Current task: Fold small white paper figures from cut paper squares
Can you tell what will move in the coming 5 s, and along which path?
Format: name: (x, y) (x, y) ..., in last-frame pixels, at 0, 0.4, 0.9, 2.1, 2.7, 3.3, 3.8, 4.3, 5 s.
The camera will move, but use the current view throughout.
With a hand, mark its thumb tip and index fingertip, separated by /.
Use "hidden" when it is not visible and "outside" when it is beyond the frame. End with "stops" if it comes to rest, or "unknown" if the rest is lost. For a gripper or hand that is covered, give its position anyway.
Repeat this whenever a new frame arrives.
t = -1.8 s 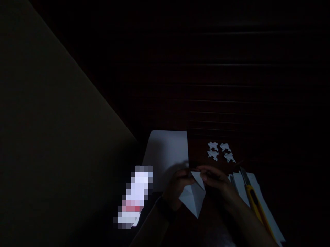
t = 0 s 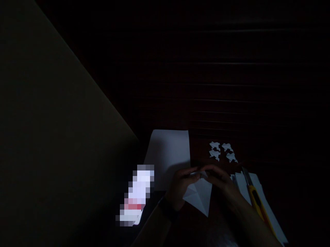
white paper being folded: (200, 194) (200, 196) (200, 195) (196, 186) (197, 201) (200, 198) (204, 205) (203, 206) (201, 203)
left hand: (201, 176)/(203, 170) (201, 177)/(205, 171) (200, 177)/(203, 171) (200, 174)/(200, 166) (203, 180)/(200, 181) (199, 181)/(199, 183) (206, 192)/(202, 181) (206, 195)/(202, 175) (204, 189)/(200, 174)
right hand: (207, 177)/(204, 171) (206, 182)/(203, 174) (206, 180)/(202, 173) (205, 177)/(205, 181) (203, 186)/(206, 192) (205, 184)/(209, 192) (203, 181)/(203, 187) (203, 183)/(204, 187) (203, 184)/(201, 185)

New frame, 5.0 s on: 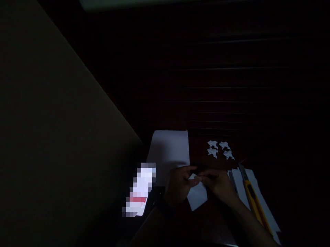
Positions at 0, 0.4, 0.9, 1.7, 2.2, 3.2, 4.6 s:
white paper being folded: (197, 193) (199, 193) (199, 195) (206, 198) (199, 200) outside hidden
left hand: (200, 181)/(197, 169) (199, 179)/(199, 173) (195, 173)/(194, 184) (200, 186)/(197, 192) (191, 203)/(190, 200) unknown
right hand: (199, 177)/(197, 178) (201, 174)/(201, 180) (201, 174)/(201, 181) (202, 176)/(205, 182) unknown

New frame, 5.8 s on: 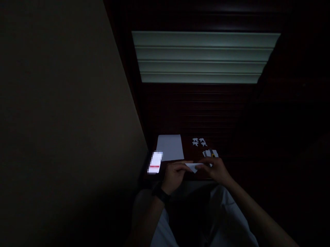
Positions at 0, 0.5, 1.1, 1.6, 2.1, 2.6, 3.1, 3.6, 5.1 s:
white paper being folded: (193, 167) (194, 165) (196, 171) (198, 172) (199, 170) (197, 166) (195, 164) (197, 165) (187, 152)
left hand: (186, 169)/(193, 170) (191, 165)/(193, 163) (194, 167)/(194, 167) (196, 167)/(196, 174) (194, 165)/(198, 165) (193, 167)/(193, 161) (189, 162)/(190, 157) (193, 164)/(193, 159) (183, 152)/(184, 151)
right hand: (199, 166)/(197, 165) (200, 163)/(198, 162) (199, 160)/(201, 162) (202, 156)/(206, 163) (201, 158)/(203, 155) (207, 154)/(204, 149) (200, 158)/(201, 151) (200, 160)/(200, 158) (192, 153)/(192, 150)

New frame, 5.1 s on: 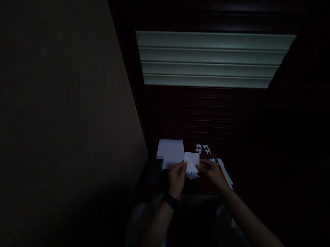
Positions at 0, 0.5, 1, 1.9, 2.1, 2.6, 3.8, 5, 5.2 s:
white paper being folded: (192, 164) (187, 155) (187, 157) (190, 156) (190, 158) (191, 158) (189, 153) stops
left hand: (187, 165)/(188, 162) (182, 155)/(184, 153) (171, 159)/(167, 153) (187, 154)/(189, 157) (189, 155)/(190, 159) (189, 154)/(190, 157) (188, 152)/(187, 151) (188, 152)/(189, 155) (188, 152)/(189, 153)
right hand: (198, 166)/(197, 162) (191, 152)/(191, 151) (190, 155)/(190, 155) (190, 152)/(192, 147) (190, 153)/(191, 149) (196, 149)/(198, 147) (194, 152)/(192, 147) (192, 151)/(191, 146) (190, 153)/(190, 147)

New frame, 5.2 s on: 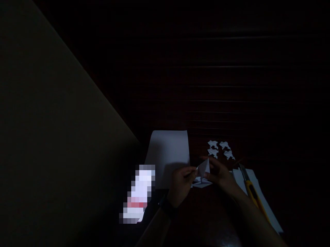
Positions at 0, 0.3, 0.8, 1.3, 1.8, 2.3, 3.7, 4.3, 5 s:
white paper being folded: (203, 174) (204, 176) (201, 172) (201, 179) (202, 180) (198, 180) (198, 173) (198, 169) (199, 174)
right hand: (204, 174)/(202, 158) (203, 172)/(202, 160) (210, 165)/(204, 159) (207, 173)/(203, 163) (206, 172)/(204, 168) (204, 171)/(202, 166) (203, 170)/(203, 169) (203, 173)/(200, 163) (203, 176)/(200, 175)

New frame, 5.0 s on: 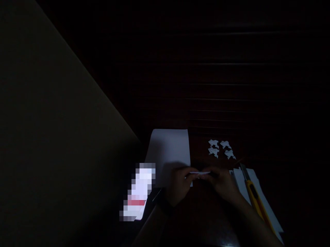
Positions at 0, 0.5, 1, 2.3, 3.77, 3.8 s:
left hand: (198, 174)/(202, 173) (200, 176)/(203, 177) (201, 171)/(201, 170) (201, 182)/(201, 188) (195, 173)/(196, 181) (195, 172)/(196, 180)
right hand: (203, 175)/(201, 174) (201, 179)/(201, 168) (203, 177)/(203, 165) (208, 182)/(213, 185) (204, 169)/(208, 177) (205, 168)/(209, 176)

